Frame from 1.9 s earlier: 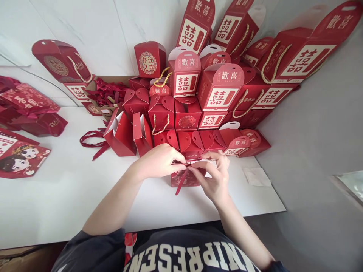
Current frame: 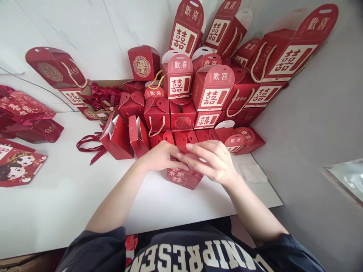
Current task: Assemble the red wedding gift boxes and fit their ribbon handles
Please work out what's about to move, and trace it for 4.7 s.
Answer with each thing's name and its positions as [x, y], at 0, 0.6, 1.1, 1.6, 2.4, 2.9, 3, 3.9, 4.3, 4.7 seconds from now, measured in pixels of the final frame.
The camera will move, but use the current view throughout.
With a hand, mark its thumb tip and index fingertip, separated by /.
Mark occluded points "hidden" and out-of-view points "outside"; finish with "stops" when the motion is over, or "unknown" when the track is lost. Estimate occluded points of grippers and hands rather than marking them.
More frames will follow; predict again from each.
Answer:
small red patterned gift box: [185, 175] [186, 173] [183, 176] [180, 177] [179, 178] [177, 180] [178, 181] [192, 178] [189, 180] [184, 173]
dark red satin ribbon: hidden [187, 159] [187, 160] [180, 158] [181, 161] [180, 161] [180, 162] [196, 156] [192, 159] [187, 158]
left hand: [188, 167]/[183, 168] [188, 172]/[181, 169] [186, 172]/[177, 169] [179, 170]/[172, 164] [177, 172]/[177, 167] [176, 173]/[177, 167] [176, 174]/[177, 168] [197, 169]/[195, 168] [186, 165]/[183, 169] [184, 161]/[184, 164]
right hand: [193, 158]/[181, 158] [192, 159]/[192, 161] [190, 160]/[190, 163] [184, 158]/[184, 162] [183, 167]/[184, 164] [182, 168]/[182, 167] [182, 168]/[181, 168] [199, 161]/[196, 162] [197, 169]/[197, 161] [191, 159]/[191, 161]

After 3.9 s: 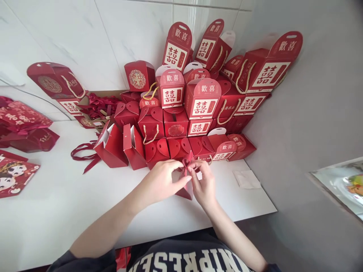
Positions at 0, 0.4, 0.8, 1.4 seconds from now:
small red patterned gift box: [184, 185] [181, 187] [176, 180] [176, 180]
dark red satin ribbon: [188, 163] [184, 166] [180, 165] [180, 165]
left hand: [189, 176]/[187, 175] [179, 172]/[176, 177] [177, 168]/[177, 172] [175, 169]/[174, 172]
right hand: [192, 168]/[189, 170] [189, 176]/[189, 168] [183, 166]/[183, 168] [182, 171]/[183, 168]

